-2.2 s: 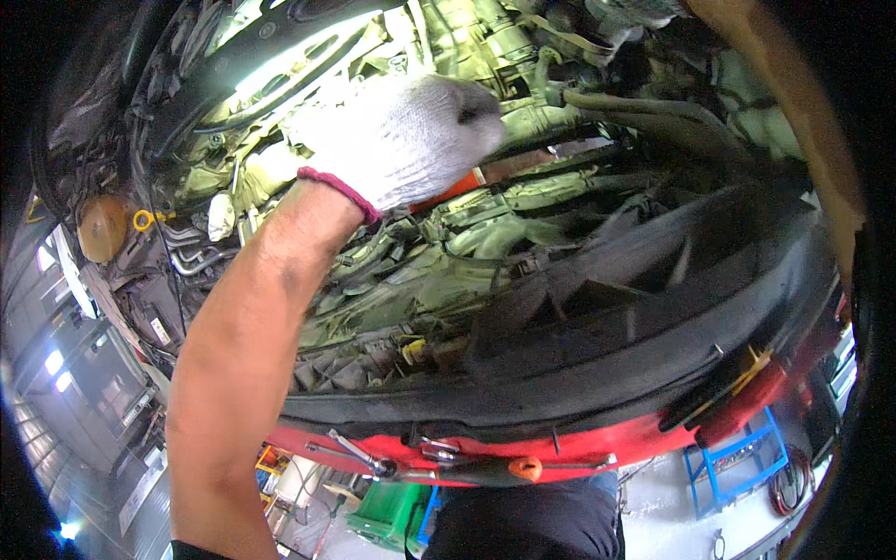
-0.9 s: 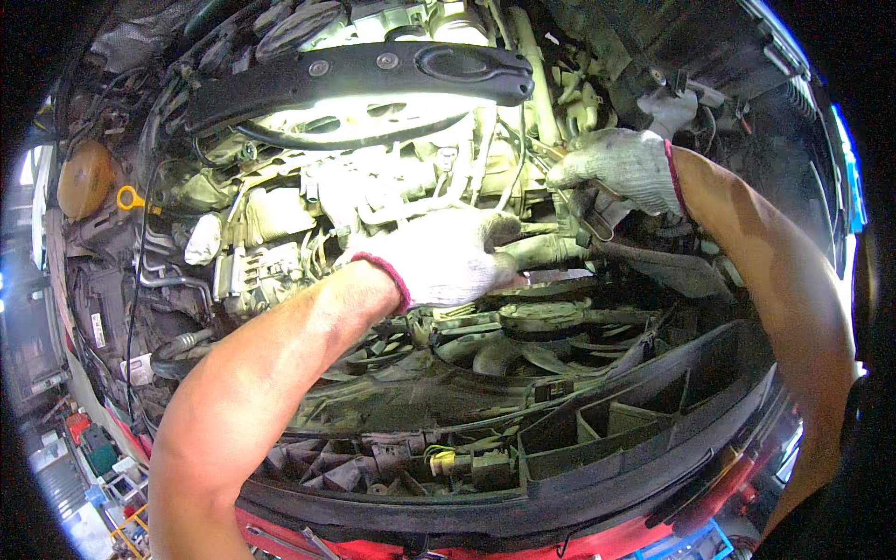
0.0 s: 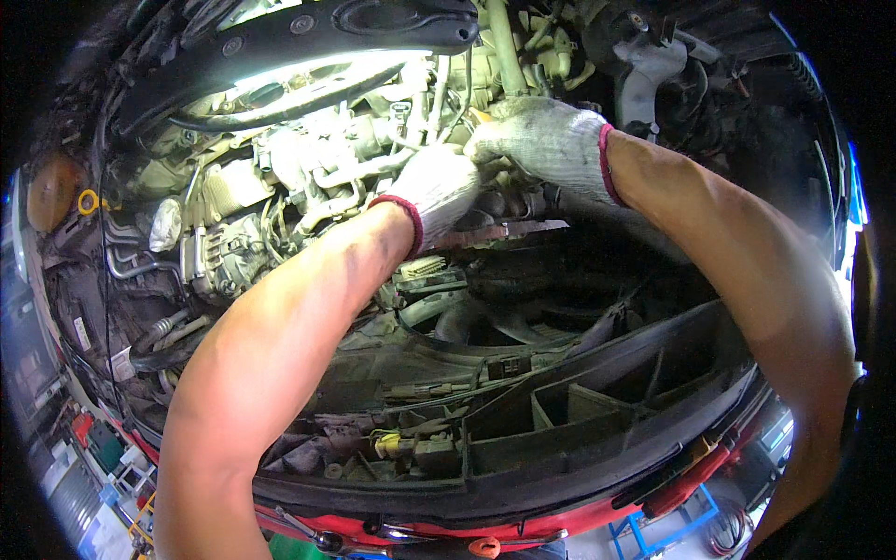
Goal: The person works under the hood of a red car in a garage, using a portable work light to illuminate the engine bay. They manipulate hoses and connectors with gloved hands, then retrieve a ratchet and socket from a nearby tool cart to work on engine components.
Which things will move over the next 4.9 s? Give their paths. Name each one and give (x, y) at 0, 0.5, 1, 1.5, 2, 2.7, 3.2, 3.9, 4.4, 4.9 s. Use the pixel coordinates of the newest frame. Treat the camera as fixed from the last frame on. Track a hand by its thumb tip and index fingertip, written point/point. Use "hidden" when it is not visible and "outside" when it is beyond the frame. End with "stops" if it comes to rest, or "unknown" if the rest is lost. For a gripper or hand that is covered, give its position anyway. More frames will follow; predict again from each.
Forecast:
hose clamp pliers with brown handles: (510, 171) (512, 174) (511, 172) (513, 160) (522, 154) (521, 166) (521, 172) (525, 160) stops
left hand: (478, 179)/(463, 174) (492, 176)/(485, 171) (496, 154)/(484, 171) (499, 152)/(489, 170) (494, 158)/(483, 163) (499, 164)/(489, 168) (497, 160)/(489, 164) (505, 151)/(493, 156) (503, 154)/(492, 160) (507, 159)/(499, 166)
right hand: (467, 157)/(476, 155) (474, 150)/(484, 156) (477, 162)/(483, 174) (473, 146)/(486, 166) (484, 142)/(492, 156) (500, 158)/(493, 154) (504, 153)/(495, 152) (498, 152)/(490, 152) (481, 151)/(493, 167) (482, 155)/(508, 170)

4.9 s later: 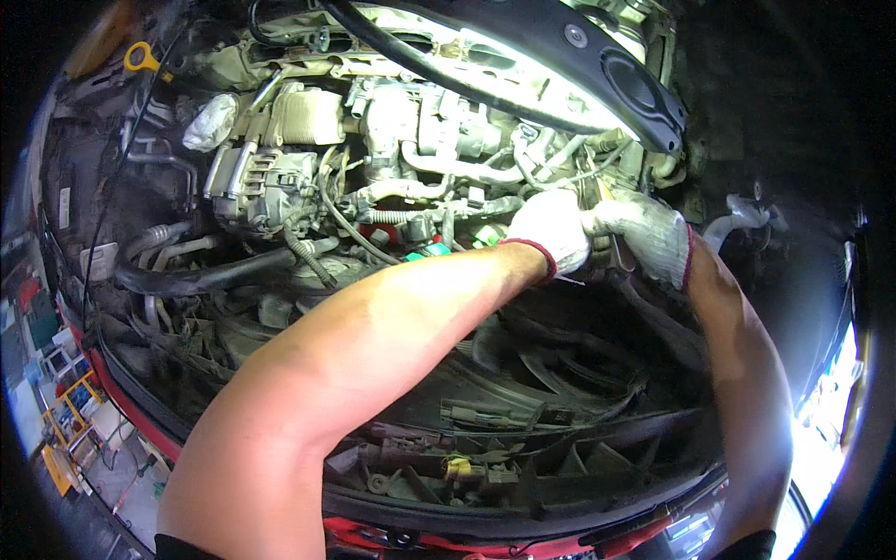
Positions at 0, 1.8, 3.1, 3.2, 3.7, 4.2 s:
hose clamp pliers with brown handles: (613, 241) (694, 238) (526, 542) stops
cable with teal connector: (428, 252) (428, 252) (428, 252) (428, 252) (412, 248) (408, 248)
left hand: (585, 221)/(571, 220) (708, 292)/(678, 282) (378, 191)/(372, 183) (382, 189)/(379, 182) (384, 189)/(404, 180) (364, 185)/(388, 174)
right hand: (586, 218)/(593, 236) (722, 288)/(709, 267) (553, 551)/(552, 539) (553, 550)/(549, 535) (570, 552)/(557, 535) (562, 548)/(557, 537)

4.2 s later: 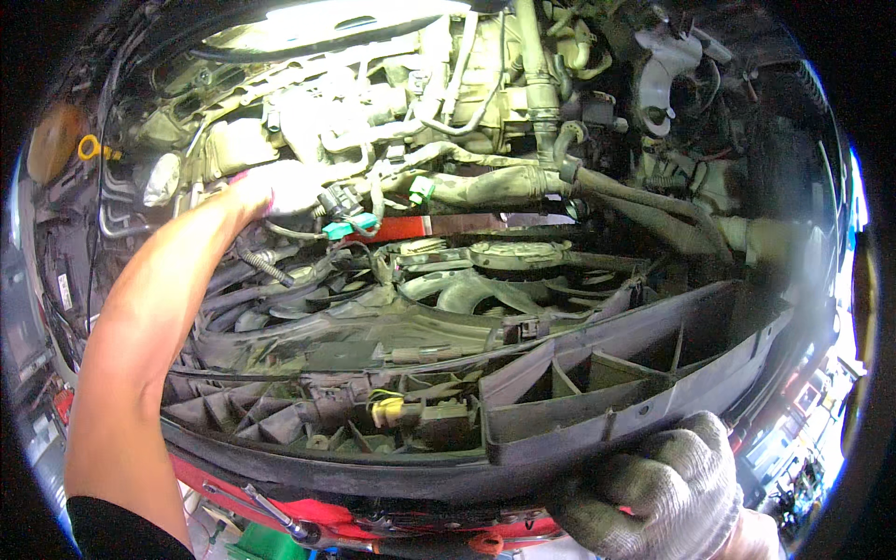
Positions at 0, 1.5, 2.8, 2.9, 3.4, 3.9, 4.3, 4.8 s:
hose clamp pliers with brown handles: (532, 515) (542, 500) (544, 508) (545, 511) (545, 512) (545, 512) (539, 516) hidden
cable with teal connector: (350, 225) (325, 284) (325, 284) (325, 284) hidden hidden hidden hidden
left hand: (308, 189)/(331, 173) (295, 240)/(291, 188) (323, 199)/(309, 201) (318, 189)/(309, 194) (302, 210)/(306, 203) (302, 214)/(291, 203) (362, 186)/(363, 178) (403, 189)/(396, 196)
right hand: (591, 509)/(572, 494) (590, 505)/(569, 491) (589, 510)/(572, 503) (590, 508)/(570, 498) (588, 511)/(570, 507) (590, 512)/(565, 502) outside/(569, 524) (437, 223)/(453, 208)

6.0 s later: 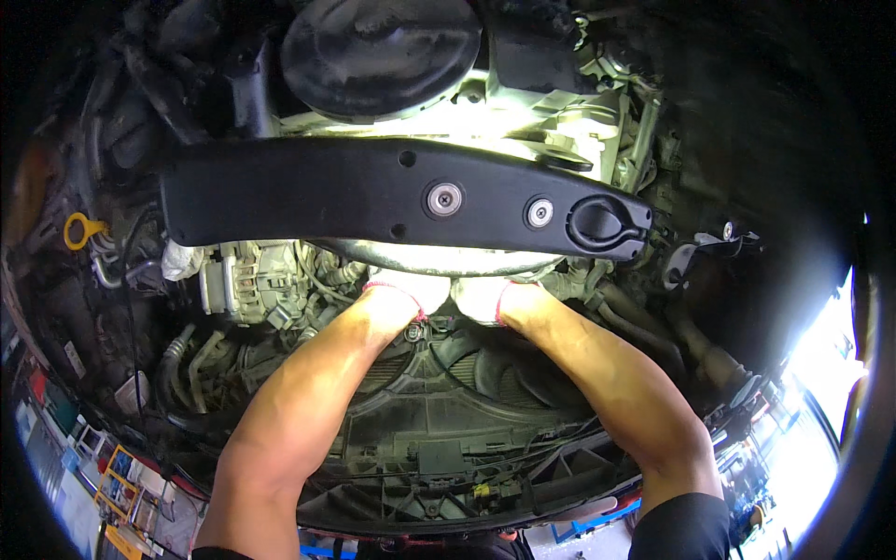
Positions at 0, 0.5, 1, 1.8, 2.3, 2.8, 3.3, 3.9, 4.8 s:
black-handled hook pick: hidden hidden (630, 475) (630, 475) (605, 512) (557, 408) (486, 277) stops
left hand: (441, 268)/(442, 266) (427, 247)/(420, 240) (425, 241)/(414, 230) (434, 248)/(416, 229) (432, 253)/(417, 234) (460, 265)/(432, 249) (467, 268)/(442, 266) (465, 268)/(470, 237) (464, 267)/(474, 235)
right hand: (463, 279)/(467, 261) (566, 507)/(566, 485) (537, 542)/(543, 533) (561, 542)/(570, 528) (591, 528)/(600, 516) (625, 530)/(626, 511) (506, 312)/(505, 299) stops

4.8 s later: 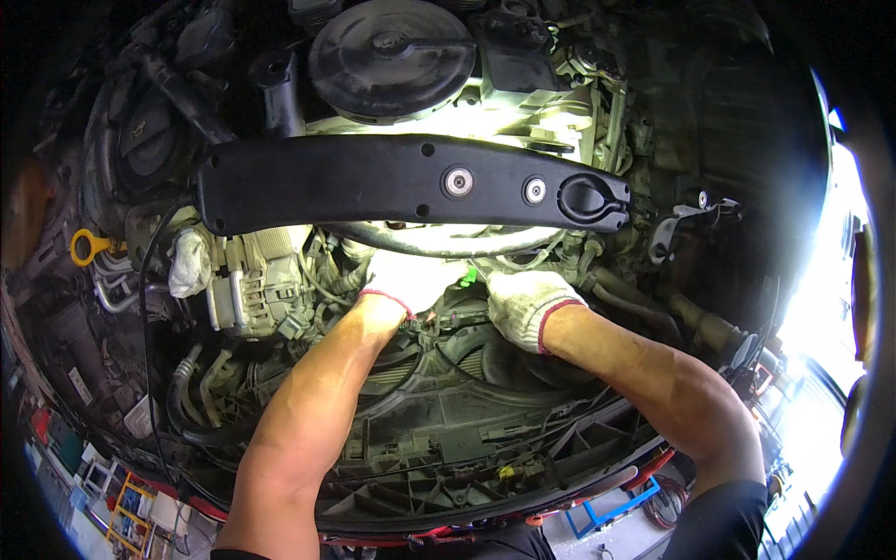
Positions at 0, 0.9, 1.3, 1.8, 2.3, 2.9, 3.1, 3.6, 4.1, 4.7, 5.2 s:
black-handled hook pick: (482, 270) hidden hidden hidden hidden (587, 429) (622, 500) (630, 485) (634, 476) (642, 465) (644, 476)
left hand: (463, 266)/(469, 235) (466, 268)/(462, 237) (463, 271)/(456, 238) (449, 278)/(434, 256) (450, 296)/(439, 284) (438, 272)/(419, 277) (442, 292)/(418, 277) (474, 214)/(455, 188) (482, 195)/(468, 176) (521, 217)/(494, 183) (536, 213)/(513, 190)
right hand: (501, 303)/(499, 295) (499, 303)/(502, 301) (495, 307)/(497, 304) (490, 308)/(494, 307) (485, 285)/(485, 278) (600, 418)/(588, 399) (626, 493)/(623, 474) (604, 492)/(607, 479) (599, 486)/(605, 470) (608, 473)/(611, 464) (612, 472)/(614, 466)

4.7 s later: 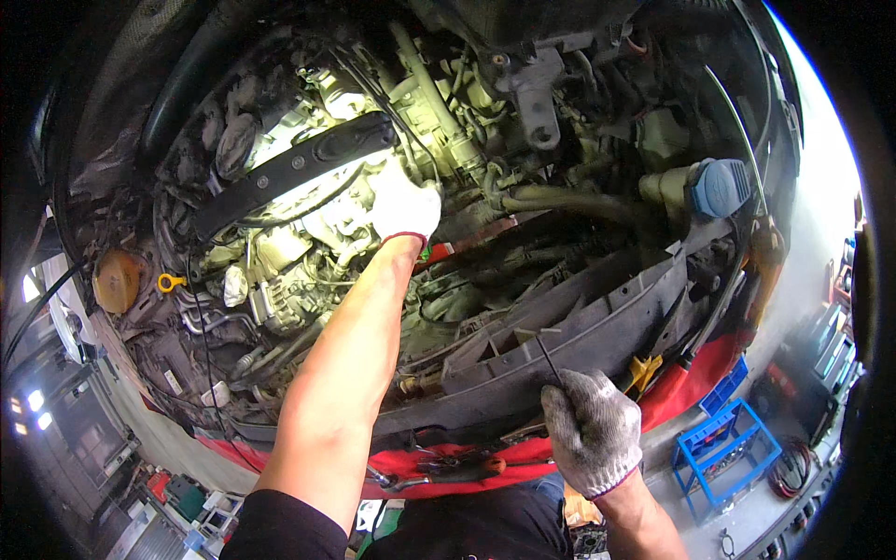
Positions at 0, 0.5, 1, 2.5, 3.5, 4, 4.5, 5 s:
ratchet with black and orange handle and socket: (448, 476) (448, 476) (448, 476) (399, 528) outside (547, 553) outside outside
black-handled hook pick: (554, 370) (551, 383) (704, 396) (627, 440) hidden hidden hidden hidden
left hand: (428, 178)/(401, 164) (437, 169)/(424, 161) (400, 202)/(382, 180) (369, 494)/(380, 498) (479, 541)/(485, 536) outside/(559, 547) outside outside
right hand: (550, 396)/(555, 385) (553, 394)/(558, 386) (675, 385)/(678, 370) (427, 514)/(423, 503) outside/(483, 552) (531, 551)/(550, 542) outside outside

